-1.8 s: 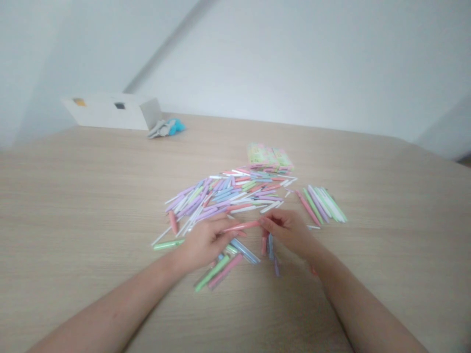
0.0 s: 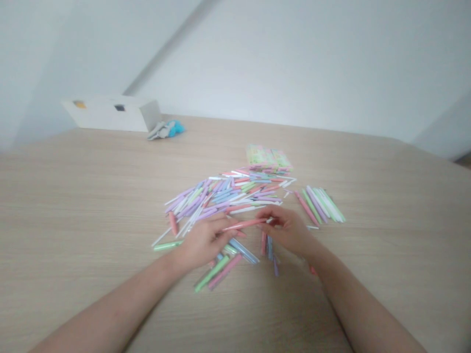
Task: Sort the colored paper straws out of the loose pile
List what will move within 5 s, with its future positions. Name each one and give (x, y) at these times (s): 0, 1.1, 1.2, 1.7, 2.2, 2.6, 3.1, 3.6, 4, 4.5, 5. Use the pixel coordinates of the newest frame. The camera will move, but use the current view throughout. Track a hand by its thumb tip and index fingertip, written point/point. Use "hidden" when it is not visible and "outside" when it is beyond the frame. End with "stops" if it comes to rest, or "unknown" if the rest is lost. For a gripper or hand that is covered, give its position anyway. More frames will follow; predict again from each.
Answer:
pink straw: (247, 224) (248, 217) (249, 217) (247, 216) (251, 213) (253, 211) (248, 211) stops
left hand: (235, 230)/(245, 232) (229, 221)/(234, 225) (229, 221)/(235, 223) (230, 223)/(238, 213) (234, 224)/(237, 211) (231, 219)/(239, 214) (227, 218)/(231, 211) (227, 216)/(229, 212) (224, 217)/(227, 212) (224, 216)/(227, 212) (228, 218)/(231, 214)
right hand: (260, 224)/(257, 219) (262, 216)/(262, 218) (262, 217)/(262, 219) (266, 213)/(266, 212) (274, 208)/(272, 205) (273, 208)/(271, 206) (269, 210)/(269, 208) (266, 213)/(266, 209) (264, 213)/(265, 211) (270, 208)/(268, 207) (269, 209)/(267, 206)

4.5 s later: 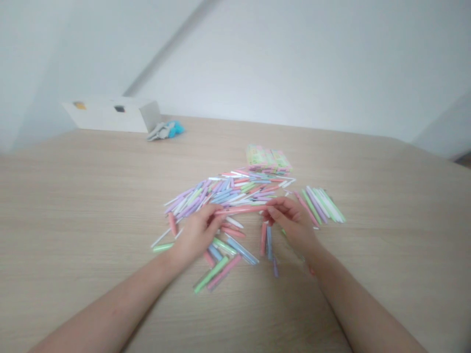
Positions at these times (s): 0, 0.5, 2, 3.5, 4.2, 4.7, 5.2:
left hand: (223, 216)/(226, 212) (227, 218)/(230, 214) (223, 215)/(226, 208) (221, 213)/(226, 211) (219, 211)/(220, 205) (220, 212)/(221, 213) (230, 221)/(239, 209)
right hand: (269, 207)/(267, 207) (268, 209)/(266, 206) (267, 211)/(267, 209) (263, 214)/(265, 212) (260, 217)/(262, 216) (258, 218)/(259, 218) (275, 204)/(275, 204)

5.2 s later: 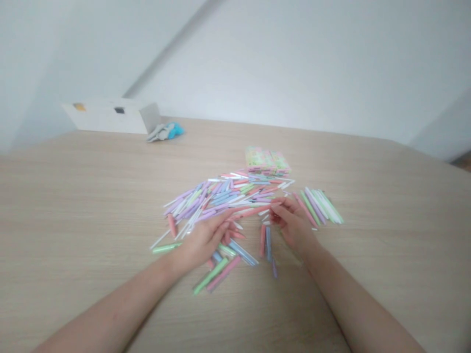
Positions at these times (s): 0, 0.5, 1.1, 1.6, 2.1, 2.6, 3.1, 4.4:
pink straw: (249, 212) (254, 219) (256, 236) (252, 244) (253, 243) (252, 223) (251, 221) (302, 206)
left hand: (229, 222)/(238, 210) (235, 240)/(249, 220) (246, 279)/(263, 254) (245, 291)/(260, 265) (244, 285)/(262, 265) (239, 244)/(253, 233) (233, 226)/(238, 232) (222, 222)/(222, 207)
right hand: (274, 205)/(274, 205) (275, 204)/(275, 205) (264, 211)/(260, 214) (256, 219)/(255, 222) (258, 217)/(255, 219) (265, 213)/(264, 215) (261, 218)/(261, 218) (304, 212)/(309, 215)

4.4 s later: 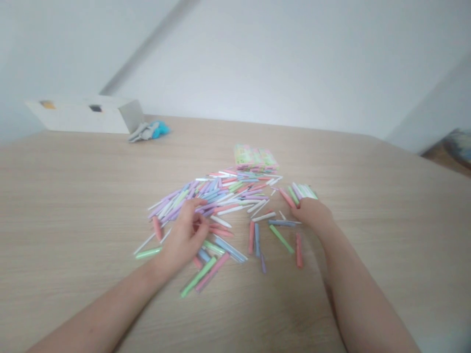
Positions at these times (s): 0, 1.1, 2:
blue straw: (283, 223) (273, 220) (245, 218)
right hand: (292, 206)/(296, 210) (284, 225)/(285, 224) (295, 244)/(299, 246)

